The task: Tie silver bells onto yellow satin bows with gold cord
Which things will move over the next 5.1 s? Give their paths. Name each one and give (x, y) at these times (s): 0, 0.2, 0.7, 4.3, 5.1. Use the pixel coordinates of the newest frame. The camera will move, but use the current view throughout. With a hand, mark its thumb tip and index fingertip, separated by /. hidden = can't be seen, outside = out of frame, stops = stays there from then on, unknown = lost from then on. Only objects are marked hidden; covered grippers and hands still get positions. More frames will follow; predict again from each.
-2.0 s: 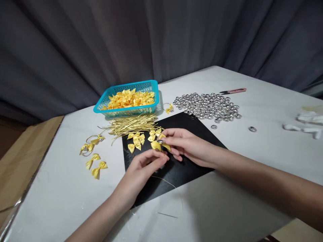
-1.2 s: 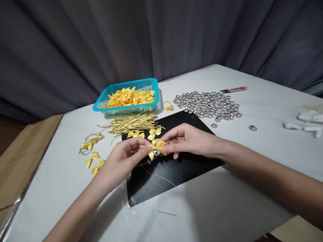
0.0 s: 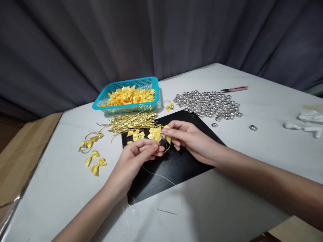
yellow satin bow with silver bell and gold loop: (162, 135) (161, 137) (157, 139) (147, 196) (139, 187)
left hand: (161, 143)/(160, 145) (164, 148)/(163, 152) (155, 140)/(155, 142) (157, 194)/(163, 181) (146, 187)/(154, 171)
right hand: (161, 132)/(167, 135) (160, 134)/(165, 136) (154, 144)/(162, 140) unknown

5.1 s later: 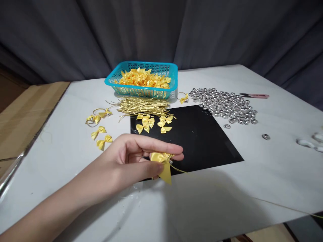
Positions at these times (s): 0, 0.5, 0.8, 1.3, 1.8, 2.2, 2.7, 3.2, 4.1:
yellow satin bow with silver bell and gold loop: (163, 164) (163, 164) (168, 167) (171, 169) (173, 167) stops
left hand: (169, 166)/(182, 151) (167, 166)/(186, 151) (172, 172)/(189, 154) (176, 174)/(188, 151) (181, 175)/(192, 151) (180, 174)/(190, 152) (179, 172)/(189, 152) (181, 172)/(185, 151) (183, 171)/(190, 152)

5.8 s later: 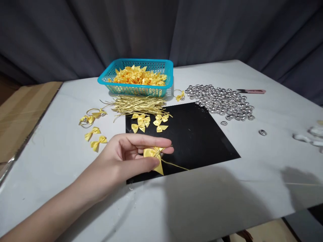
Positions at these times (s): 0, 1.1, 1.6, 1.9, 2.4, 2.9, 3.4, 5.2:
yellow satin bow with silver bell and gold loop: (154, 157) (153, 157) (153, 155) (156, 157) (157, 159) (159, 162) (159, 162) (152, 157)
sewing needle with yellow thread: hidden hidden hidden hidden (175, 169) (169, 169) (169, 164) hidden
left hand: (163, 158)/(171, 143) (161, 159)/(171, 143) (160, 155)/(170, 143) (162, 157)/(173, 144) (163, 162)/(175, 146) (166, 164)/(178, 149) (164, 163)/(176, 148) (158, 163)/(167, 148)

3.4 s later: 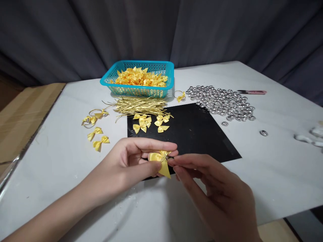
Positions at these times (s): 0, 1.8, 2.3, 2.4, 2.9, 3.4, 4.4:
yellow satin bow with silver bell and gold loop: (161, 161) (153, 157) (153, 157) (154, 159) (166, 168) (169, 172) (170, 172)
sewing needle with yellow thread: (171, 163) hidden hidden hidden (264, 194) (180, 177) (175, 176)
left hand: (166, 162)/(178, 148) (160, 162)/(168, 148) (159, 163)/(170, 146) (161, 165)/(170, 148) (174, 169)/(183, 150) (176, 173)/(185, 156) (174, 164)/(182, 154)

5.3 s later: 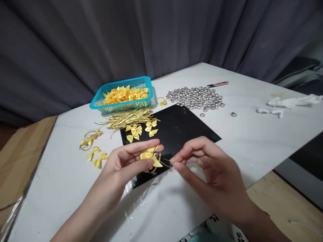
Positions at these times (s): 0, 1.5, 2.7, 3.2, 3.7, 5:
yellow satin bow with silver bell and gold loop: (151, 158) (155, 161) (138, 148) (136, 147) (141, 150) (151, 163)
sewing needle with yellow thread: (167, 160) (162, 163) (207, 127) hidden hidden (152, 161)
left hand: (157, 156)/(159, 143) (160, 160)/(162, 145) (144, 148)/(146, 135) (140, 152)/(145, 138) (147, 154)/(150, 139) (153, 155)/(161, 146)
right hand: (177, 161)/(181, 159) (163, 164)/(172, 163) (210, 130)/(206, 127) unknown

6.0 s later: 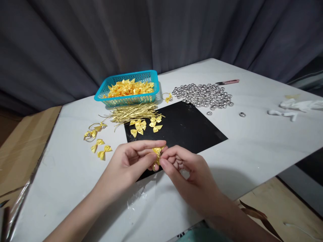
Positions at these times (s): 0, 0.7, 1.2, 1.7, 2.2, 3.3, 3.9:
yellow satin bow with silver bell and gold loop: (157, 155) (141, 143) (146, 150) (150, 154) (154, 159) (155, 154) (152, 148)
sewing needle with yellow thread: (160, 157) hidden hidden (245, 116) (161, 159) (157, 157) (161, 159)
left hand: (160, 153)/(166, 143) (146, 147)/(149, 136) (150, 158)/(157, 144) (157, 158)/(163, 144) (162, 165)/(169, 146) (160, 152)/(167, 143) (155, 144)/(156, 128)

